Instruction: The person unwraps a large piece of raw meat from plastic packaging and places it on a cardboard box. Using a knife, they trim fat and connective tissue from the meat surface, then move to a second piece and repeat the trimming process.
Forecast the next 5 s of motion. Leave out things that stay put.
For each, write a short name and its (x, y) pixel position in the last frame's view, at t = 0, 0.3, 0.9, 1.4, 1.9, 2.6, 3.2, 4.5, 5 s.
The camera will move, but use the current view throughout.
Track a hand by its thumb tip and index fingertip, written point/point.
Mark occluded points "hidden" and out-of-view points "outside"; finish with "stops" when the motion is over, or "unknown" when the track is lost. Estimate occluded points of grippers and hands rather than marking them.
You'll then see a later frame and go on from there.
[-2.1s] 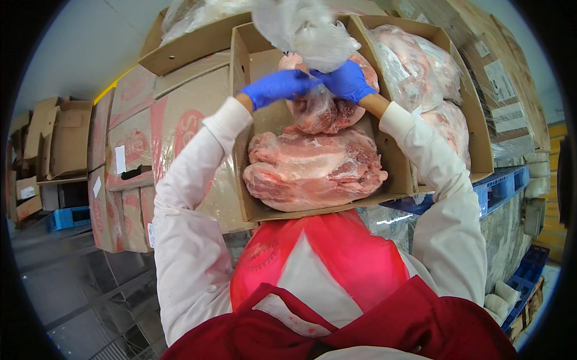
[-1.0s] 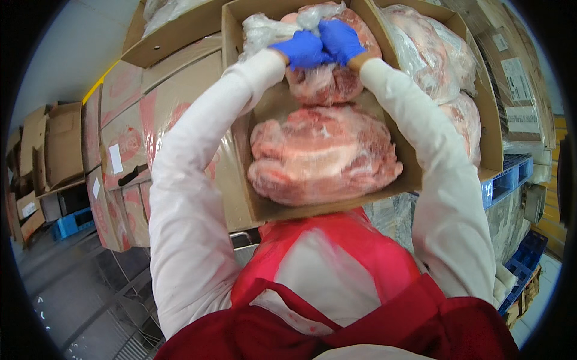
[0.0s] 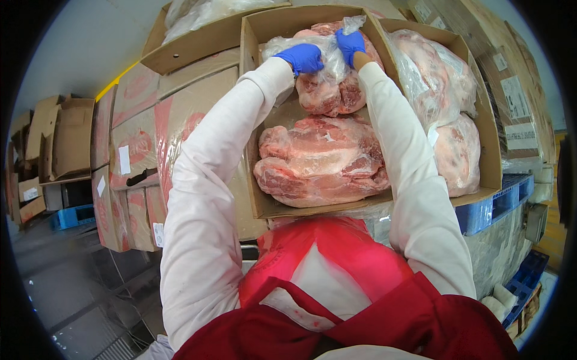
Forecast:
large oblong raw pork cut: (322, 161) (322, 161) (322, 161) (322, 161) (322, 161) (322, 161) (322, 161) (322, 161) (326, 137)
rounded raw pork cut with fat cap: (335, 72) (335, 72) (335, 72) (335, 72) (335, 72) (335, 72) (335, 72) (336, 52) (323, 53)
clear plastic meat wrap: (316, 50) (307, 58) (299, 54) (297, 48) (290, 45) (282, 54) (285, 36) (298, 29) (283, 54)
left hand: (322, 68)/(318, 67) (335, 98)/(324, 59) (344, 101)/(323, 54) (342, 94)/(318, 48) (323, 60)/(319, 47) (339, 63)/(320, 38) (325, 67)/(299, 39) (319, 66)/(293, 50) (306, 149)/(301, 122)
right hand: (335, 29)/(341, 32) (331, 30)/(335, 32) (327, 19)/(331, 23) (324, 12)/(326, 13) (312, 34)/(313, 28) (313, 13)/(317, 18) (328, 9)/(329, 10) (322, 17)/(320, 28) (302, 43)/(307, 49)

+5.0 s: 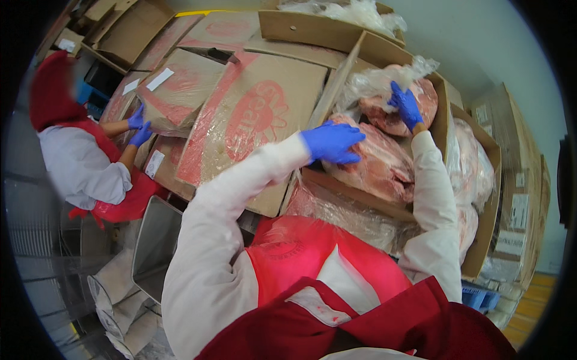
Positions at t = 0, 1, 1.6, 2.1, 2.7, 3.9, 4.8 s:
large oblong raw pork cut: (371, 162) (371, 159) (368, 157) (378, 138) (186, 259) (199, 286) (199, 286)
clear plastic meat wrap: (383, 81) (377, 97) stops
left hand: (356, 160)/(362, 138) (342, 151)/(331, 163) (351, 154)/(323, 139) (352, 147)/(308, 131) (183, 276)/(178, 277) (251, 251)/(251, 255) (308, 204)/(311, 210)
right hand: (393, 83)/(393, 90) (415, 170)/(401, 173) (409, 162)/(394, 166) (447, 156)/(450, 139) (214, 204)/(212, 197) (250, 226)/(243, 220) (345, 235)/(334, 220)

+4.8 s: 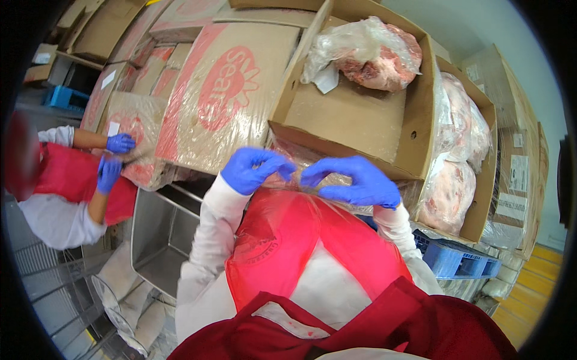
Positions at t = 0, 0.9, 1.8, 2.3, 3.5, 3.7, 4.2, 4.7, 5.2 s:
rounded raw pork cut with fat cap: (379, 57) (355, 80) (348, 85) (355, 84) (346, 85) stops
clear plastic meat wrap: (352, 45) (357, 136) (338, 148) (353, 148) outside outside hidden hidden hidden
small white paper label: (326, 81) (326, 81) (326, 81) (326, 81) (326, 81) (326, 81) (326, 81) (370, 152) (375, 157)
left hand: (282, 160)/(288, 168) (391, 108)/(382, 109) (364, 131)/(353, 131) (336, 144)/(332, 137) (256, 166)/(243, 134) (276, 182)/(273, 158) (292, 157)/(290, 151) (312, 137)/(297, 147) (315, 141)/(301, 147)
right hand: (323, 191)/(309, 174) (390, 84)/(405, 74) (375, 118)/(389, 96) (387, 109)/(394, 99) (296, 12)/(293, 2) outside (397, 137)/(398, 116) (367, 166)/(370, 165) (381, 167)/(385, 161)

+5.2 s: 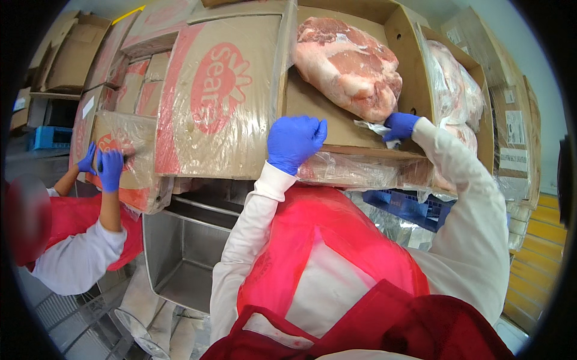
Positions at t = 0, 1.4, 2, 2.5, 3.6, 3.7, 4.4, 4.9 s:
rounded raw pork cut with fat cap: (347, 68) (347, 68) (347, 68) (347, 68) (364, 80) (362, 79) (369, 79) (367, 81)
black-handled knife: (119, 157) (119, 157) (137, 160) (424, 83) (454, 131) (454, 133) (442, 116) (398, 139)
left hand: (324, 123)/(311, 133) (223, 129)/(210, 122) (131, 152)/(130, 152) (467, 117)/(474, 89) (343, 46)/(319, 41) (336, 49)/(313, 42) (368, 64)/(356, 44) (364, 63)/(352, 40)
right hand: (387, 140)/(389, 133) outside (356, 125)/(322, 87) (421, 98)/(435, 70) (478, 188)/(470, 164) (474, 190)/(465, 168) (435, 142)/(437, 136) (360, 177)/(375, 176)

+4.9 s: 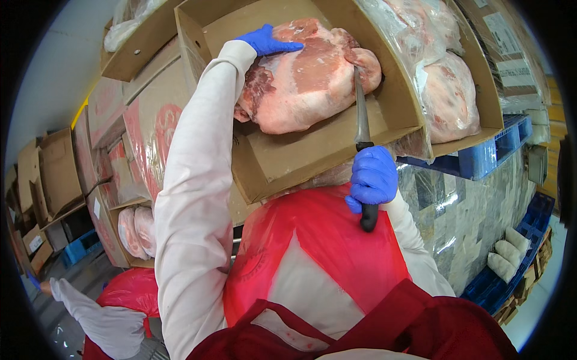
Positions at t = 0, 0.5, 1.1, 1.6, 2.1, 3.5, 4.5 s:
rounded raw pork cut with fat cap: (307, 76) (307, 74) (306, 76) (307, 75) hidden (294, 74) (305, 72)
black-handled knife: (364, 144) (338, 143) (396, 119) (390, 76) (312, 119) (405, 74) (316, 125)
right hand: (342, 196)/(356, 192) (317, 186)/(327, 185) (412, 166)/(414, 160) (402, 92)/(406, 85) (283, 171)/(281, 166) (487, 126)/(448, 102) (291, 175)/(290, 165)

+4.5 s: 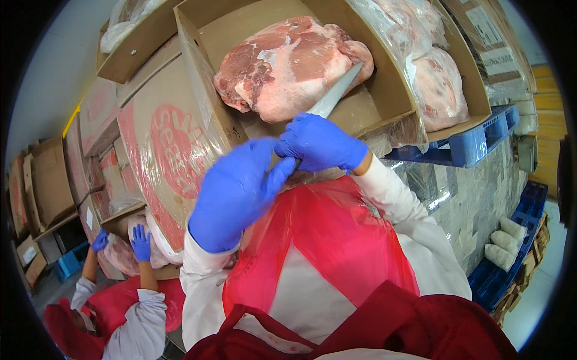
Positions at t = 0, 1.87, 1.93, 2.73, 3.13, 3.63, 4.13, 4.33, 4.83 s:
black-handled knife: (316, 114) (338, 99) (338, 99) outside (312, 26) (286, 82) (284, 80) (300, 59) (315, 68)
left hand: (288, 170)/(278, 135) (341, 176)/(346, 167) (339, 174)/(345, 167) outside (282, 1)/(280, 13) (252, 128)/(253, 118) (257, 128)/(249, 116) (276, 70)/(265, 62) (302, 118)/(288, 117)
right hand: (293, 165)/(291, 155) (316, 167)/(315, 150) (317, 166)/(315, 151) outside (260, 26)/(263, 9) (247, 127)/(244, 121) (250, 128)/(244, 120) (252, 95)/(251, 83) (270, 140)/(272, 120)

